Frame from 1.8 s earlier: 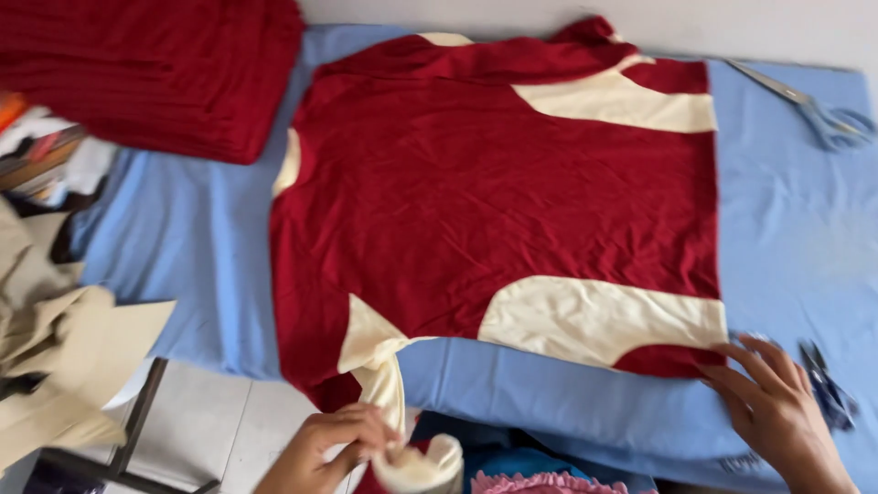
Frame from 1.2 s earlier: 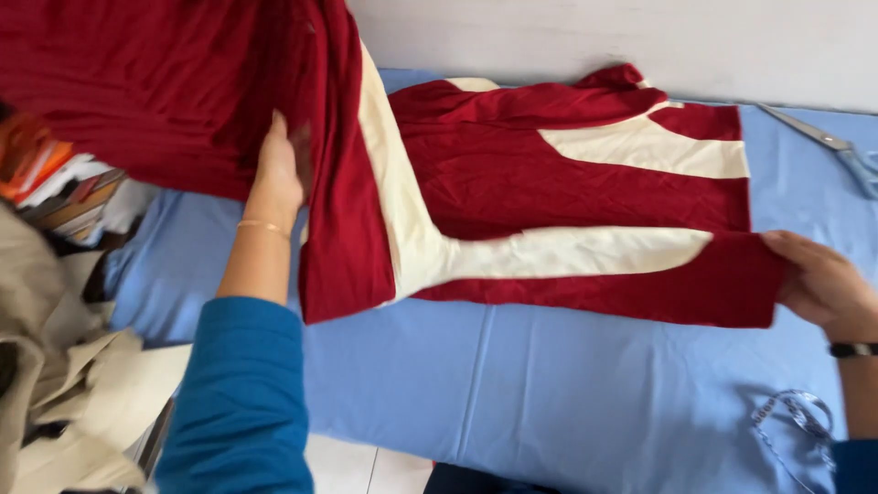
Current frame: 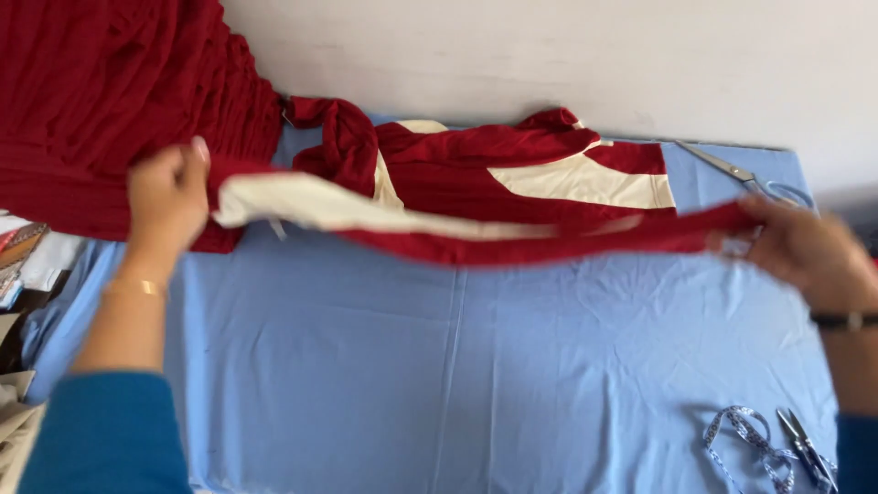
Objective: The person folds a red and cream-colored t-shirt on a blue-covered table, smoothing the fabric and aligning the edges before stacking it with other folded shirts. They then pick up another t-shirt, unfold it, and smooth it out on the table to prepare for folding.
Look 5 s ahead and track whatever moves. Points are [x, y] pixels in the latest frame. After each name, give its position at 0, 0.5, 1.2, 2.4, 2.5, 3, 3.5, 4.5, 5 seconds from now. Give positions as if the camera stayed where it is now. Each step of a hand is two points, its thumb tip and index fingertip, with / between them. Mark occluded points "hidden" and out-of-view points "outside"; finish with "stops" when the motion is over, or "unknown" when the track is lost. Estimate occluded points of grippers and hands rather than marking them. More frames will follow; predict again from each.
red and cream long-sleeved shirt: [473, 206] [497, 151] [501, 254] [492, 253] [501, 253] [484, 252] [485, 231] [483, 247] [484, 249]
left hand: [201, 146]/[200, 183] [195, 115]/[177, 114] [287, 312]/[276, 329] [275, 332]/[269, 342] [278, 326]/[272, 341] [349, 310]/[317, 279] [357, 309]/[320, 273] [339, 309]/[301, 285] [329, 307]/[295, 284]

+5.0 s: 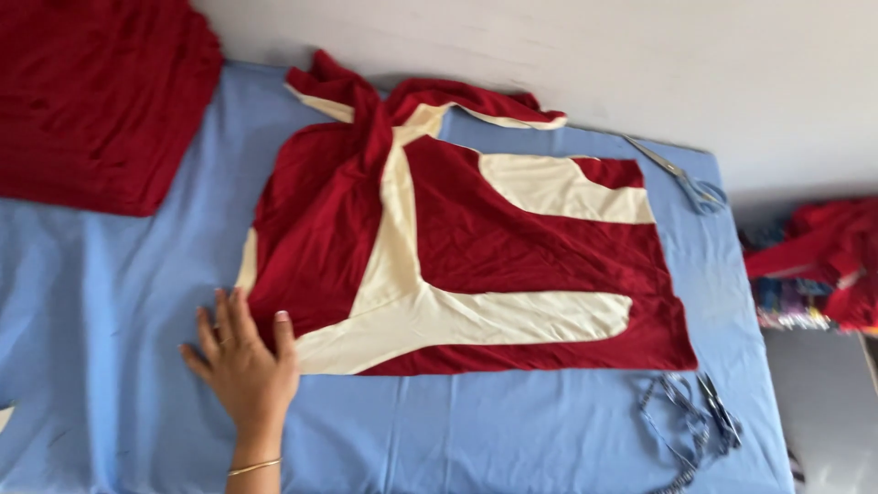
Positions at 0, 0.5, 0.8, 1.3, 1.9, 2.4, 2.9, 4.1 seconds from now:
red and cream long-sleeved shirt: [453, 254] [453, 238] [471, 243] [472, 275] [464, 303] [461, 304] [424, 290] [446, 314]
left hand: [280, 317]/[237, 289] [240, 332]/[210, 344] [259, 300]/[223, 334] [181, 327]/[185, 361] [339, 367]/[295, 328] [169, 408]/[155, 378] [241, 407]/[183, 376] [217, 404]/[226, 389]

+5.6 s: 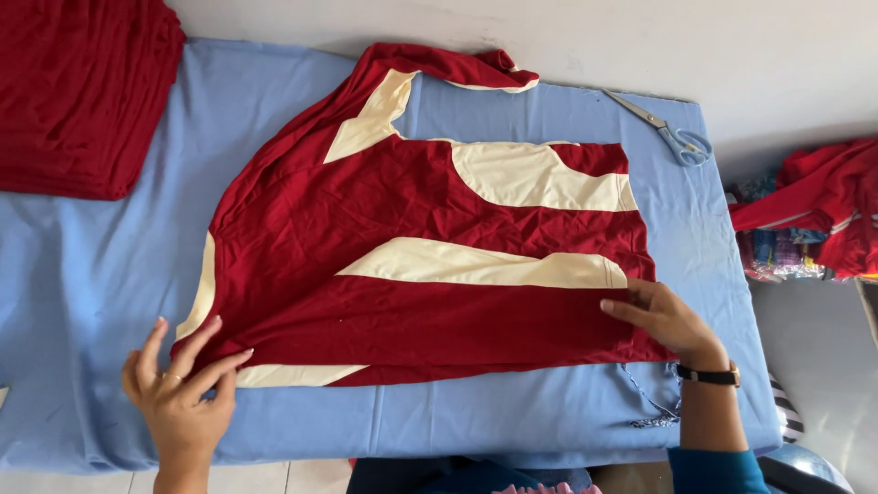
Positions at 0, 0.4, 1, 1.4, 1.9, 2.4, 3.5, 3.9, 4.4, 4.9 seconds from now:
red and cream long-sleeved shirt: [425, 254] [435, 253] [429, 252] [433, 251] [431, 247] [447, 245] [440, 254] [438, 261] [440, 268] [434, 264]
left hand: [219, 349]/[245, 354] [222, 363]/[246, 379] [207, 343]/[190, 327] [184, 338]/[172, 345] [202, 364]/[190, 351] [159, 368]/[164, 369] [326, 235]/[304, 201] [269, 183]/[234, 181] [231, 166]/[224, 186] [241, 119]/[244, 119]
right hand: [603, 303]/[588, 293] [606, 309]/[606, 280] [574, 308]/[605, 257] [559, 326]/[581, 275] [492, 288]/[497, 261] [456, 254]/[458, 249] [565, 334]/[572, 287] [581, 230]/[588, 201] [593, 184]/[600, 158] [604, 173]/[606, 162]

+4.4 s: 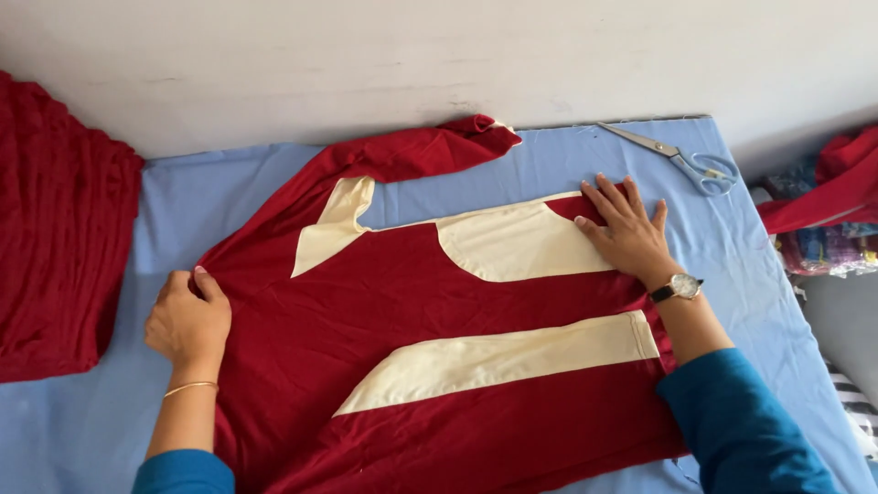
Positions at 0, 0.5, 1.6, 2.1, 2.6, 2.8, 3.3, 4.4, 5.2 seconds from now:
red and cream long-sleeved shirt: [432, 329] [419, 325] [437, 361] [451, 376] [432, 365] [427, 360] [421, 355] [425, 340] [448, 365]
left hand: [198, 271]/[196, 290] [196, 227]/[201, 224] [366, 223]/[325, 202] [285, 393]/[297, 391] [258, 369]/[235, 374] [250, 361]/[225, 366] [246, 363]/[233, 351] [291, 317]/[254, 286] [232, 308]/[213, 317]
right hand: [578, 219]/[582, 187] [590, 201]/[591, 187] [603, 328]/[602, 286] [603, 328]/[603, 285] [586, 333]/[594, 271] [609, 324]/[589, 288] [617, 295]/[580, 281] [602, 282]/[581, 258] [665, 247]/[671, 243]

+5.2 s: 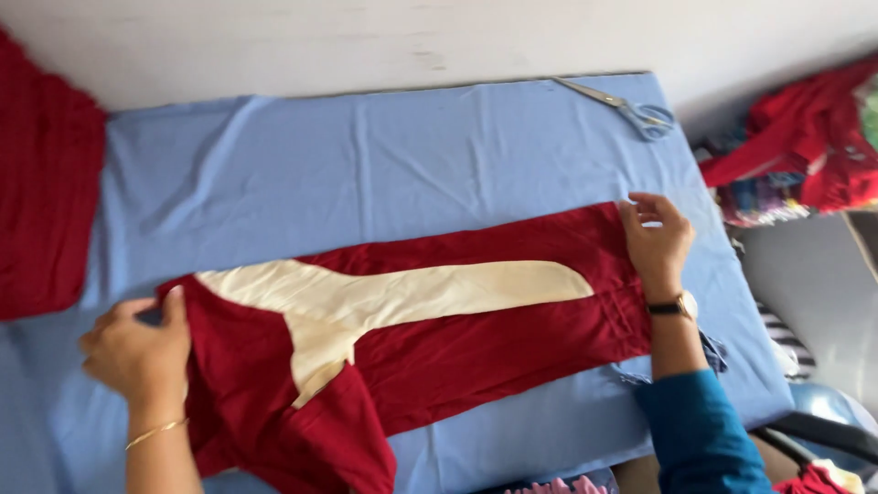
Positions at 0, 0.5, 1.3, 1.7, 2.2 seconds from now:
red and cream long-sleeved shirt: [412, 336] [409, 337] [409, 327] [398, 321] [393, 323]
left hand: [176, 292]/[154, 304] [174, 299]/[155, 310] [234, 308]/[200, 281] [254, 311]/[211, 276] [251, 303]/[201, 270]
right hand: [619, 206]/[624, 201] [595, 213]/[622, 221] [545, 241]/[574, 202] [580, 199]/[603, 199] [586, 188]/[600, 199]

